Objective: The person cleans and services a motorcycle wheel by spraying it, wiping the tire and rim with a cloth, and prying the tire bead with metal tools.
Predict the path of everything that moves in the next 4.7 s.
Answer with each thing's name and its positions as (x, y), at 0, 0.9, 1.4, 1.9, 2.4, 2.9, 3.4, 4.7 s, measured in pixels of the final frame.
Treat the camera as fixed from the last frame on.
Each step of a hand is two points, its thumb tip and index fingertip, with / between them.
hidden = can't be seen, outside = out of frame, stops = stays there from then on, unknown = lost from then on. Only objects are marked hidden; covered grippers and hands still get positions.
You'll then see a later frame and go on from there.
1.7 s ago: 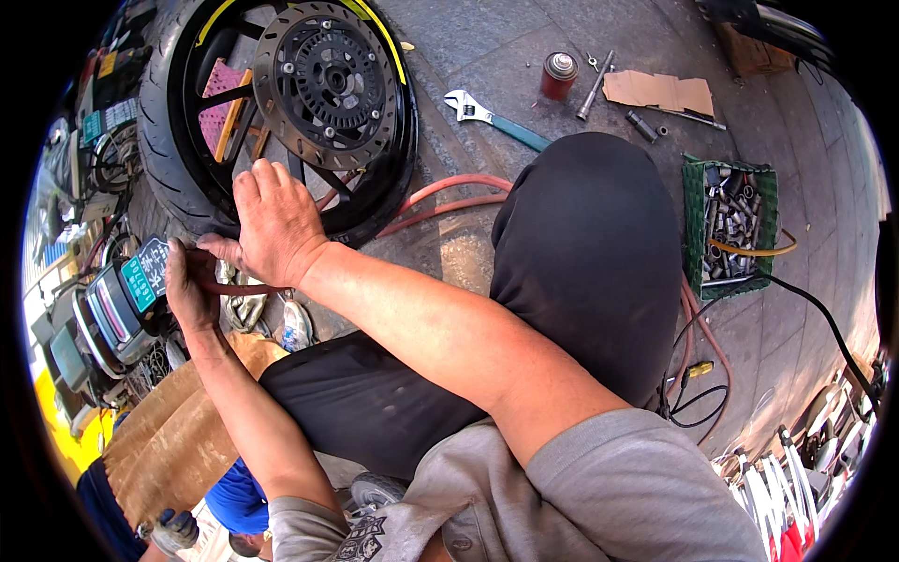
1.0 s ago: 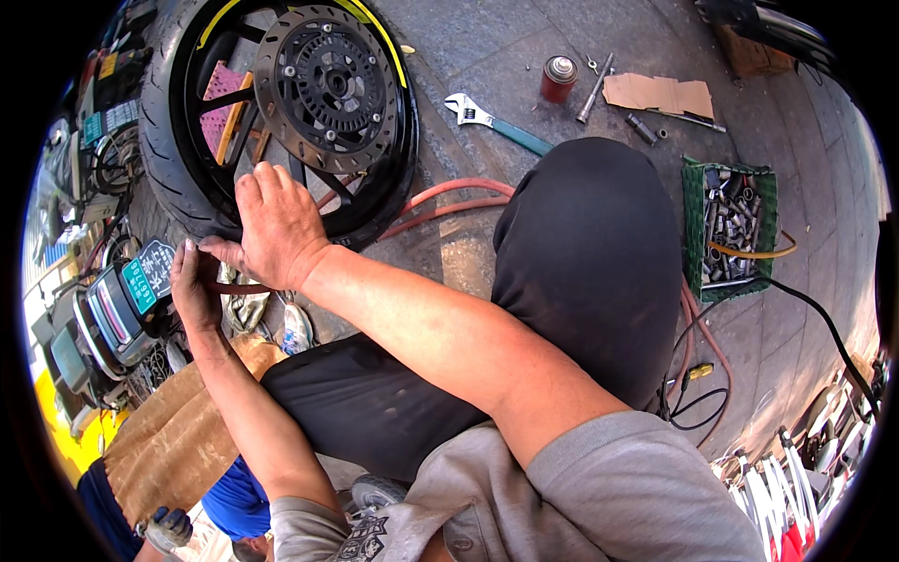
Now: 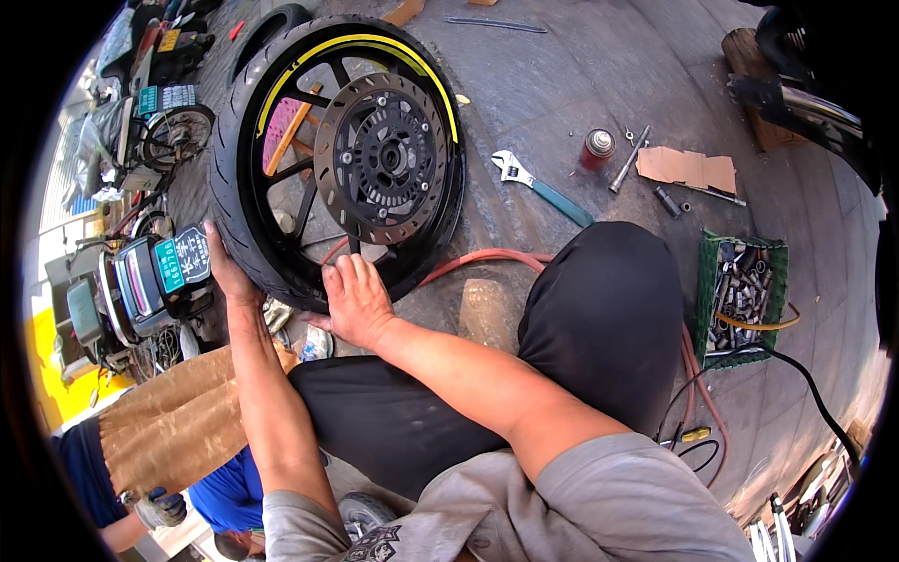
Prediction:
black motorcycle wheel with tire and yellow rim stripe: (341, 157) (350, 160) (347, 154) (348, 157) (339, 168) (358, 156) (423, 124) (365, 148)
red rubber air hose: (471, 257) (471, 257) (471, 257) (471, 257) (471, 257) (374, 296) (414, 291) (401, 298)
left hand: (206, 224)/(240, 199) (208, 232)/(242, 204) (212, 228)/(247, 201) (213, 210)/(242, 188) (245, 157)/(260, 158) (298, 259)/(302, 263) (344, 272)/(340, 278) (286, 318)/(309, 327)
right hand: (307, 319)/(328, 266) (331, 320)/(336, 270) (333, 320)/(337, 267) (328, 315)/(337, 260) (309, 273)/(328, 207) (308, 112)/(372, 65) (395, 59)/(456, 37) (337, 94)/(359, 90)

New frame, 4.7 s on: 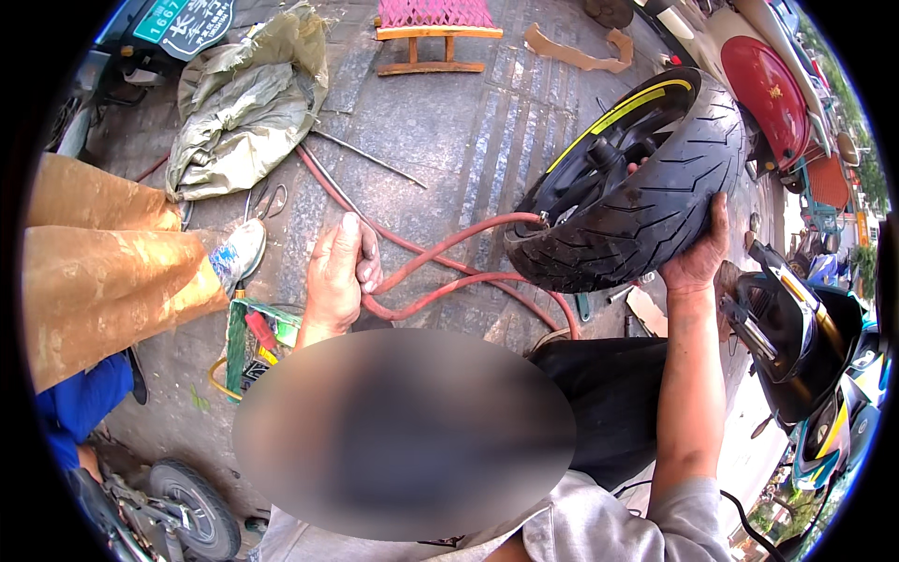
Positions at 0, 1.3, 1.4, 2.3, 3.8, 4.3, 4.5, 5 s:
black motorcycle wheel with tire and yellow rim stripe: (635, 185) (571, 234) (562, 235) (532, 221) (474, 155) (472, 151) (476, 152) (487, 168)
red rubber air hose: (407, 274) (357, 255) (363, 238) (382, 293) (303, 207) (303, 211) (307, 205) (311, 168)
left hand: (343, 215)/(367, 252) (561, 373)/(522, 377) (557, 344)/(518, 345) (350, 171)/(359, 193) (410, 216)/(397, 227) (406, 211)/(394, 224) (407, 207)/(396, 220) (391, 185)/(379, 198)
right hand: (718, 194)/(680, 169) (666, 240)/(632, 238) (655, 262)/(625, 260) (644, 273)/(617, 264) (483, 239)/(495, 233) (480, 240)/(488, 238) (481, 242)/(489, 238) (449, 263)/(462, 256)

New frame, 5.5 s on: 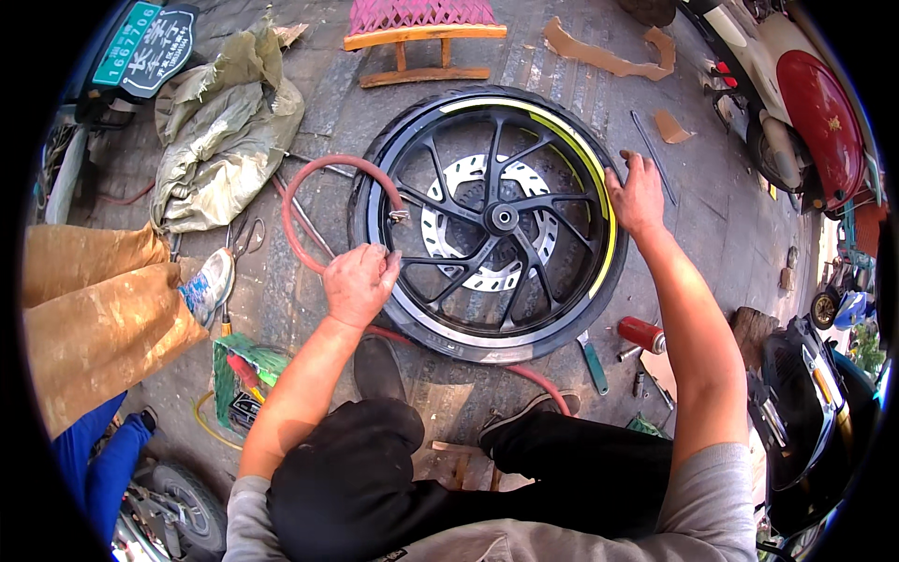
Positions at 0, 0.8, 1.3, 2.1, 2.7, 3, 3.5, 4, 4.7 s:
black motorcycle wheel with tire and yellow rim stripe: (490, 225) (512, 224) (509, 216) (509, 221) (509, 221) (508, 221) (505, 223) (501, 233) (503, 233)
red rubber air hose: (298, 178) (362, 110) (362, 110) (357, 109) (356, 107) (358, 106) (356, 107) stops
left hand: (395, 256)/(380, 262) (392, 207)/(385, 206) (389, 204)/(385, 200) (391, 202)/(386, 197) (390, 200)/(385, 196) (390, 200)/(384, 196) (394, 194)/(388, 190) (398, 190)/(390, 190) (393, 181)/(384, 189)
right hand: (609, 170)/(626, 152) (617, 178)/(619, 193) (615, 190)/(620, 196) (592, 157)/(600, 166) (593, 156)/(600, 163) (592, 155)/(600, 164) (596, 154)/(601, 163) (601, 152)/(613, 167) (624, 216)/(636, 206)

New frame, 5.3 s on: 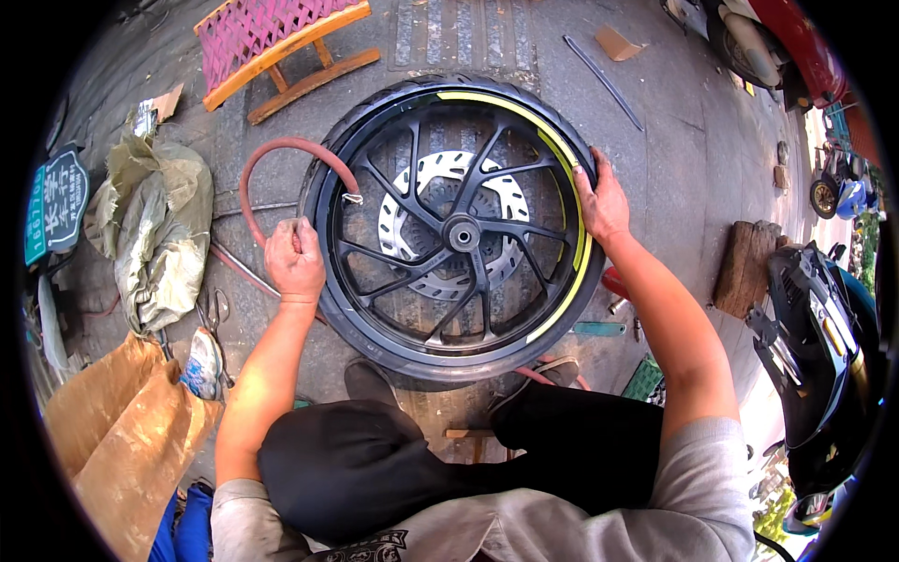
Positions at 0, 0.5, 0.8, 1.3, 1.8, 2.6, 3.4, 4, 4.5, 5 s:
black motorcycle wheel with tire and yellow rim stripe: (454, 229) (457, 232) (460, 233) (462, 241) (459, 240) (456, 230) (448, 231) (371, 265) (365, 248) (420, 243)
red rubber air hose: (258, 153) (267, 146) (274, 141) (277, 139) (275, 142) (264, 148) (244, 173) (242, 181) (257, 175) (270, 166)
long metal bead-breaker tongs: (232, 246) (232, 246) (232, 246) (232, 246) (232, 246) (232, 246) (232, 246) (232, 246) (224, 290) (186, 335)
left hand: (305, 221)/(304, 228) (299, 220)/(296, 229) (297, 214)/(296, 221) (295, 210)/(293, 218) (294, 215)/(291, 219) (300, 219)/(299, 228) (316, 215)/(311, 222) (316, 223)/(303, 222) (335, 215)/(321, 223) (355, 221)/(342, 229)
right hand: (578, 169)/(597, 150) (588, 165)/(592, 152) (588, 162)/(594, 148) (582, 159)/(596, 153) (576, 162)/(592, 150) (562, 181)/(598, 158) (567, 176)/(605, 153) (244, 270)/(236, 256) (220, 305)/(229, 293) (214, 358)/(217, 357)

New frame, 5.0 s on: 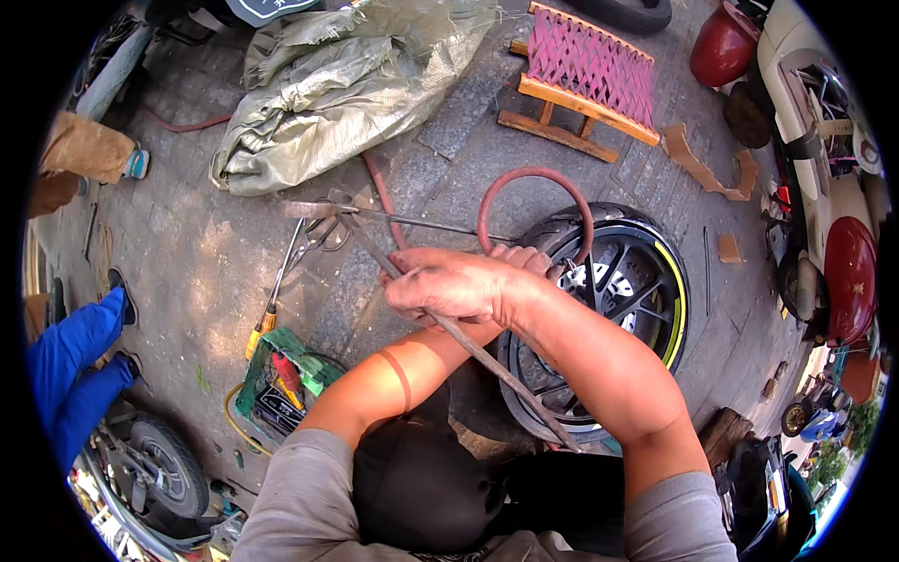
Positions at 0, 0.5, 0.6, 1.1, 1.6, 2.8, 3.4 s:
black motorcycle wheel with tire and yellow rim stripe: (597, 320) (608, 345) (597, 340) (597, 335) (600, 335) (598, 326) (613, 331)
red rubber air hose: (514, 174) (422, 271) (500, 183) (510, 176) (512, 177) (501, 174) (550, 177)
long metal bead-breaker tongs: (379, 256) (581, 233) (696, 278) (743, 295) (726, 309) (749, 416) (735, 225)
left hand: (553, 272)/(540, 270) (562, 272)/(555, 255) (539, 270)/(529, 266) (538, 266)/(526, 265) (535, 267)/(526, 265) (552, 251)/(532, 240) (586, 261)/(569, 256)
right hand: (392, 302)/(392, 302) (600, 405)/(564, 275) (666, 404)/(633, 354) (751, 300)/(747, 298) (733, 299)/(734, 318) (829, 403)/(808, 403) (811, 183)/(786, 189)

